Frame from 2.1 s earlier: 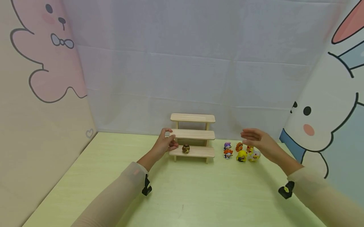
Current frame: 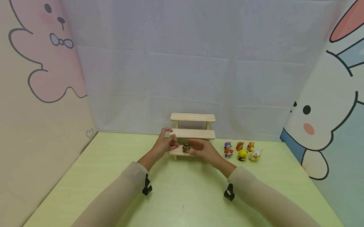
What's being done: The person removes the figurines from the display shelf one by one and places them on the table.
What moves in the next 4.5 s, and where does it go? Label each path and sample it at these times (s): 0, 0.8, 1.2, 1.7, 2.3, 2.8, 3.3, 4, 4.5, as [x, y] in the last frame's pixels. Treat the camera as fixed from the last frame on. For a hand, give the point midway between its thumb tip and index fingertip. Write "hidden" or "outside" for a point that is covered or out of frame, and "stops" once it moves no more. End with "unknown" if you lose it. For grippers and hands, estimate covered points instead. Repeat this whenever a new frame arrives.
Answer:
small brown figurine: [186, 148] [186, 149] [188, 149] [196, 150] [206, 152] [217, 153] [228, 158] [231, 165] [230, 166]
right hand: [188, 146] [184, 146] [187, 146] [194, 146] [204, 149] [217, 150] [228, 155] [230, 162] [230, 163]

